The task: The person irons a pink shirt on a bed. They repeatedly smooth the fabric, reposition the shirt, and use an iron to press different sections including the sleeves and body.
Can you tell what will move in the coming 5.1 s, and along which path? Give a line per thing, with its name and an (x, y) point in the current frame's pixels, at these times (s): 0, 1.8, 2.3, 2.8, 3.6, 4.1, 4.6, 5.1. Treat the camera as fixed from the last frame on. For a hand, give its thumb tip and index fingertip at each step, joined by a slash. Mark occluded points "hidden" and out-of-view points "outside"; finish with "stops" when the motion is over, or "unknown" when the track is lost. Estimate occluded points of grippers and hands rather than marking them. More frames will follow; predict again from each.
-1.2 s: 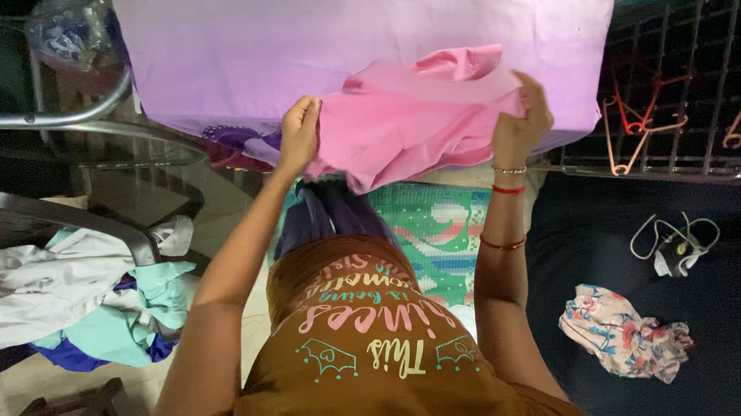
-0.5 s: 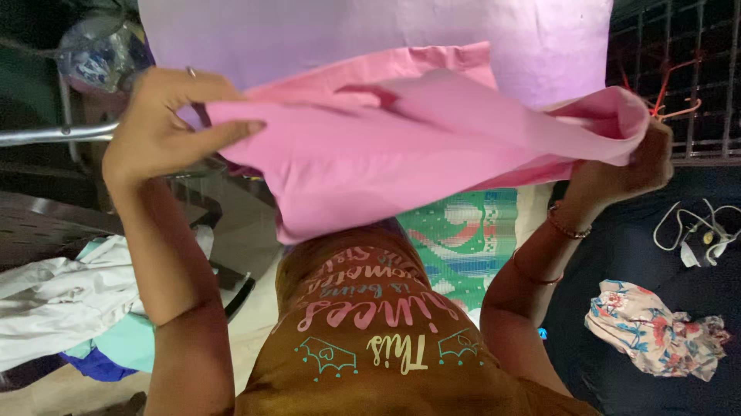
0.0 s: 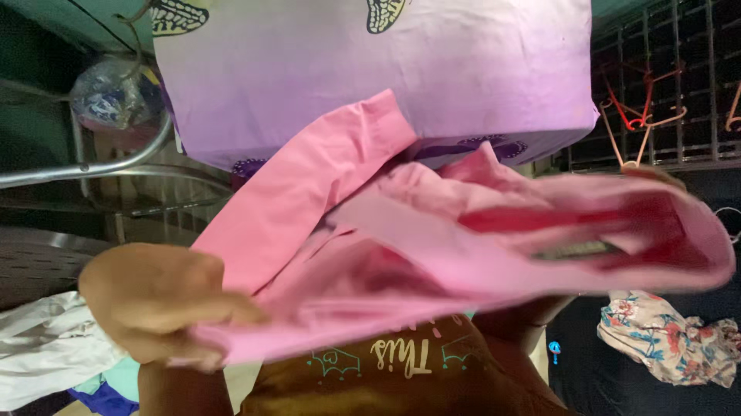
pink shirt: (417, 243) (329, 45) outside (329, 3) outside outside outside (371, 24)
corded metal clothes iron: hidden hidden hidden outside outside outside outside (342, 47)
right hand: (563, 188)/(558, 171) outside outside outside outside outside outside (340, 26)/(349, 25)

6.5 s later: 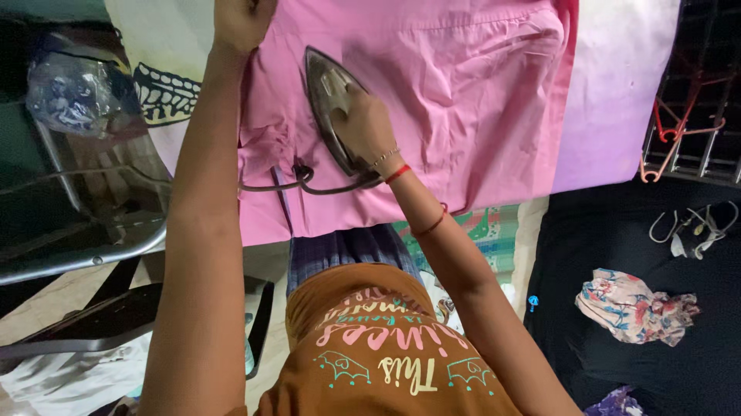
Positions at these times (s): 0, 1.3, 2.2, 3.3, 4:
pink shirt: (411, 104) (410, 100) (403, 108) (409, 103) (394, 108)
corded metal clothes iron: (340, 111) (348, 60) (378, 99) (350, 115) (386, 67)
left hand: outside/(264, 5) (263, 12)/(253, 17) (244, 3)/(242, 19) (254, 4)/(252, 23) (239, 9)/(242, 11)
right hand: (339, 113)/(346, 97) (345, 47)/(355, 37) (377, 91)/(386, 80) (349, 110)/(359, 94) (392, 56)/(403, 47)

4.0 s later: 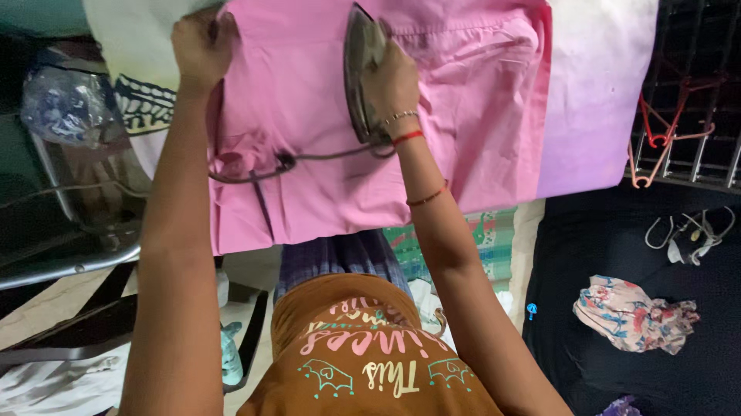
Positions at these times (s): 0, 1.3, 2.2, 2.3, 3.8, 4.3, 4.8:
pink shirt: (376, 116) (378, 110) (379, 107) (378, 107) (333, 107) stops
corded metal clothes iron: (370, 76) (311, 104) (290, 129) (285, 104) (418, 128) (424, 129) (444, 66)
left hand: (224, 19)/(227, 21) (215, 12)/(204, 5) outside outside outside outside unknown
right hand: (375, 65)/(385, 57) (304, 103)/(313, 85) (284, 127)/(290, 107) (279, 103)/(288, 83) (426, 130)/(430, 119) (429, 132)/(437, 128) (453, 60)/(460, 47)

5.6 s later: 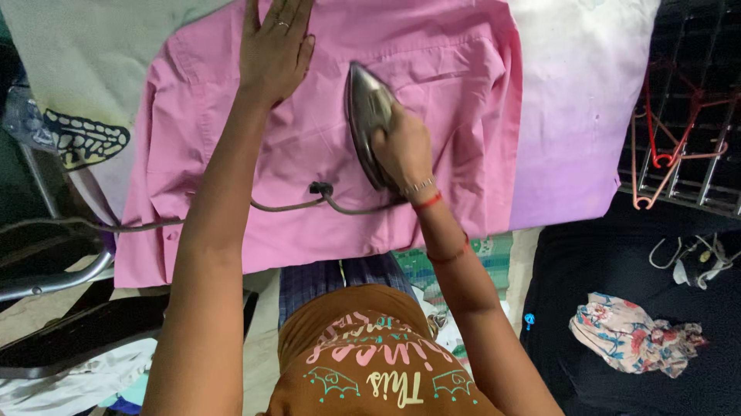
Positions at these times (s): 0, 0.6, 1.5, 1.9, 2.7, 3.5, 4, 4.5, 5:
corded metal clothes iron: (376, 125) (370, 100) (438, 65) (442, 69) (441, 77) (416, 148) (397, 121) (342, 120) (398, 116)
left hand: (309, 34)/outside (287, 28)/outside (361, 75)/(365, 31) (363, 73)/(366, 23) (358, 69)/(357, 24) (241, 53)/(184, 30) (243, 67)/(207, 46) (231, 63)/(218, 50) (251, 63)/(228, 36)
right hand: (379, 125)/(387, 113) (377, 99)/(387, 83) (450, 46)/(464, 43) (452, 56)/(467, 49) (449, 65)/(462, 61) (426, 139)/(431, 128) (404, 107)/(408, 101) (348, 113)/(352, 102) (406, 101)/(414, 91)

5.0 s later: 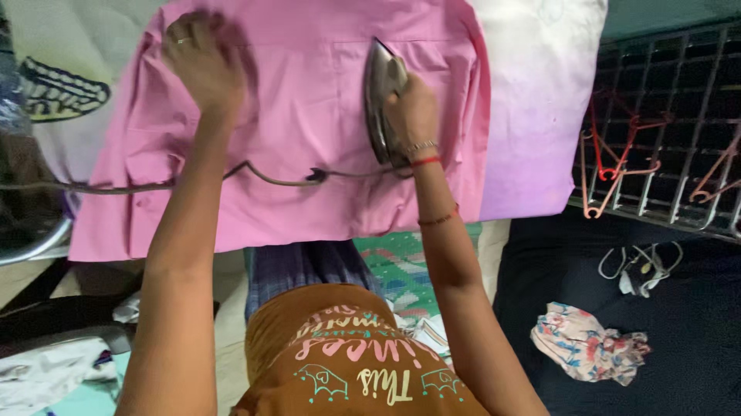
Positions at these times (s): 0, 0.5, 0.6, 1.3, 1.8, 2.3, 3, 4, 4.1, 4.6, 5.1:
pink shirt: (295, 121) (295, 121) (295, 121) (295, 121) (295, 121) (295, 121) (285, 105) (337, 151) (353, 139) (341, 89) (319, 84)
corded metal clothes iron: (389, 104) (409, 84) (410, 97) (439, 73) outside outside outside hidden hidden hidden hidden
left hand: (240, 44)/(218, 14) (338, 75)/(323, 27) (338, 74)/(323, 25) (330, 174)/(321, 149) (153, 10)/(144, 10) (194, 42)/(140, 17) (238, 78)/(237, 77) (230, 152)/(226, 143) (244, 162)/(246, 157) (199, 16)/(196, 37) (237, 38)/outside
right hand: (397, 91)/(404, 81) (421, 70)/(429, 65) (423, 79)/(431, 73) (452, 54)/(454, 61) outside outside outside (511, 12)/(510, 15) (555, 5)/(553, 9) (351, 102)/(346, 64) (324, 115)/(316, 99)

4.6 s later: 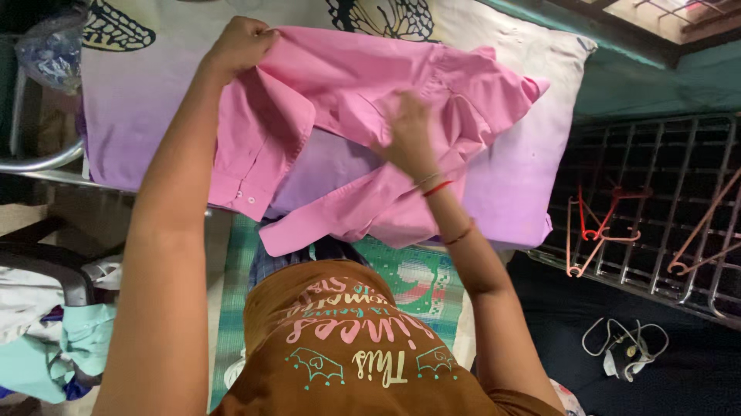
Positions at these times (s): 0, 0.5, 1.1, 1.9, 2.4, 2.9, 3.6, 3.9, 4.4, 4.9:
pink shirt: (394, 121) (379, 113) (384, 125) (369, 132) (353, 112) (399, 127) stops
corded metal clothes iron: hidden hidden hidden hidden hidden hidden outside outside (362, 143) (361, 133)
left hand: (278, 34)/(268, 51) (307, 60)/(283, 19) (267, 122)/(263, 106) (289, 64)/(274, 36) (231, 35)/(219, 10) (302, 161)/(309, 107) (239, 52)/(217, 15) (228, 51)/(203, 5) (287, 218)/(272, 206) (338, 71)/(321, 41)
right hand: (389, 135)/(395, 103) (363, 141)/(360, 126) (404, 139)/(405, 131) (420, 83)/(419, 67) (403, 46)/(405, 24) (322, 172)/(333, 136) outside outside (365, 148)/(364, 146) (365, 126)/(370, 125)

